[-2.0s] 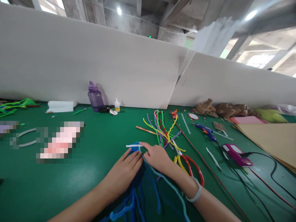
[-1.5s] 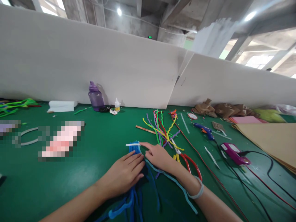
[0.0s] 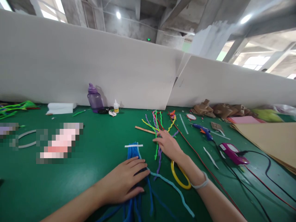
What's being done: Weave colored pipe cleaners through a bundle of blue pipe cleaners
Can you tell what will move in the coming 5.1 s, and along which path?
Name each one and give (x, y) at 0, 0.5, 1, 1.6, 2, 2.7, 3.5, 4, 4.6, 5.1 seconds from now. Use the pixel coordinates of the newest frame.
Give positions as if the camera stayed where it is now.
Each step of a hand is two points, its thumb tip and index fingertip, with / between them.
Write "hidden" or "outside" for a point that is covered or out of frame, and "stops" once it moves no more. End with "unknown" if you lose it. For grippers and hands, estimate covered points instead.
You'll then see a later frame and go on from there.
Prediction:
green pipe cleaner: (157, 143) (154, 141) (149, 146) (149, 147) (149, 148) (163, 150) (163, 149) (163, 149) (162, 149) (165, 147)
left hand: (143, 190)/(153, 173) (139, 175)/(145, 170) (132, 155)/(133, 156) (131, 152)/(132, 154) (131, 153)/(132, 155) (132, 161)/(128, 168) (133, 162)/(137, 161) (131, 162)/(136, 160) (132, 163)/(136, 159) (134, 160)/(136, 162)
right hand: (160, 141)/(153, 140) (156, 140)/(153, 141) (152, 146)/(148, 148) (152, 149)/(149, 148) (150, 151)/(146, 149) (139, 163)/(143, 165) (141, 162)/(146, 169) (142, 162)/(146, 172) (141, 162)/(147, 170) (142, 159)/(148, 163)

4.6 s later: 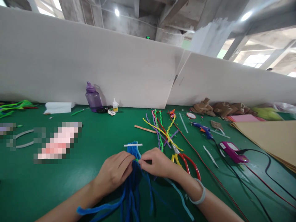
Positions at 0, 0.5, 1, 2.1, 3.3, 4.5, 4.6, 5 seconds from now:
green pipe cleaner: (161, 149) (164, 146) (166, 146) (150, 137) (153, 160) (162, 169) (161, 168) (137, 163)
left hand: (131, 162)/(135, 159) (133, 159)/(135, 161) (136, 157)/(134, 163) (132, 154)/(135, 154) (139, 170)/(144, 162) (133, 165)/(137, 166) (134, 165)/(139, 166) (130, 161)/(133, 163)
right hand: (140, 162)/(146, 169) (141, 159)/(147, 162) (144, 156)/(146, 157) (153, 141)/(148, 136) (157, 161)/(153, 162) (160, 141)/(160, 146) (150, 146)/(148, 150) (139, 166)/(137, 163)

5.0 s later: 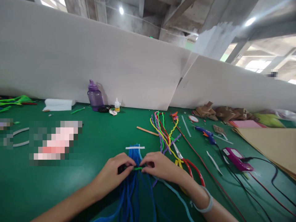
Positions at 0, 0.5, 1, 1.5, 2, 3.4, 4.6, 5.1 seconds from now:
bundle of blue pipe cleaners: (132, 183) (130, 186) (132, 192) (132, 193) (133, 192) (133, 191) (136, 189) (136, 189)
green pipe cleaner: (140, 168) (138, 167) (142, 162) (142, 156) (136, 158) (171, 164) (149, 178) (150, 178)
left hand: (134, 166)/(137, 168) (128, 163)/(130, 162) (138, 197)/(143, 185) (136, 184)/(143, 165) (130, 173)/(140, 161) (133, 177)/(134, 178) (135, 181)/(139, 180) (135, 181)/(141, 180)
right hand: (142, 172)/(140, 168) (141, 170)/(141, 169) (146, 167)/(145, 168) (148, 167)/(147, 168) (148, 172)/(146, 174) (139, 190)/(138, 187) (146, 166)/(138, 162) (146, 163)/(142, 162)

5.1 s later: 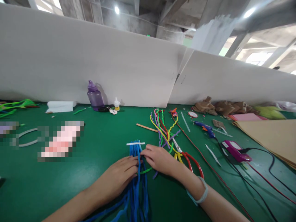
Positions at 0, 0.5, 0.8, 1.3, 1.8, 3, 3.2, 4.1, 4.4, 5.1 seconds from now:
green pipe cleaner: (149, 170) (149, 170) (149, 170) (150, 169) (147, 169) (140, 160) (140, 160) (141, 166) stops
left hand: (135, 172)/(141, 172) (134, 174)/(141, 172) (135, 174)/(139, 174) (135, 172)/(140, 172) (133, 170)/(136, 168) (135, 183)/(138, 188) (135, 187)/(136, 188) (135, 192)/(139, 196) (135, 185)/(143, 189) (140, 195)/(153, 193)
right hand: (146, 156)/(141, 156) (146, 156)/(141, 155) (146, 158)/(138, 155) (145, 156)/(137, 149) (141, 160)/(138, 157) (144, 163)/(144, 165) (143, 163)/(144, 164) (146, 167)/(142, 168) (147, 167)/(144, 167) (148, 167)/(145, 166)

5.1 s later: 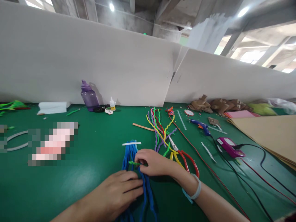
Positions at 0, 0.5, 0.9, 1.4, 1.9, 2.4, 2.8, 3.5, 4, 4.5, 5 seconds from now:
bundle of blue pipe cleaners: (134, 179) (136, 180) (131, 181) (131, 180) (129, 180) (128, 182) (127, 186) (126, 187) (129, 186) stops
green pipe cleaner: (137, 164) (137, 165) (136, 168) (137, 166) (137, 166) (135, 167) (136, 170) (136, 170) (146, 164) stops
left hand: (135, 195)/(147, 193) (132, 192)/(138, 197) (122, 182)/(131, 179) (128, 175)/(133, 176) (128, 168)/(131, 169) (128, 169)/(130, 172) (127, 170)/(129, 173) (126, 171)/(130, 171) (127, 171)/(133, 167) stops
right hand: (143, 167)/(140, 166) (143, 167)/(138, 168) (141, 168)/(134, 171) (142, 168)/(137, 169) (142, 166)/(128, 160) (133, 162)/(130, 156) (133, 154)/(134, 156) (132, 151)/(133, 154) (132, 143)/(129, 143) stops

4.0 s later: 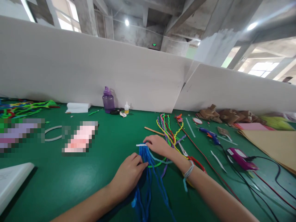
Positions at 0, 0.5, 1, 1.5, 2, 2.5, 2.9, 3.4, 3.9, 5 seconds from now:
green pipe cleaner: (160, 163) (161, 163) (161, 163) (161, 163) (161, 163) (161, 163) (161, 163) (161, 163) (162, 164) (146, 162)
right hand: (147, 143)/(143, 143) (145, 143)/(143, 144) (146, 142)/(145, 144) (147, 143)/(144, 144) (146, 143)/(146, 145) (145, 145)/(146, 146) (145, 145)/(145, 144) (144, 148)/(143, 140) (142, 144)/(142, 139) (150, 163)/(149, 163)

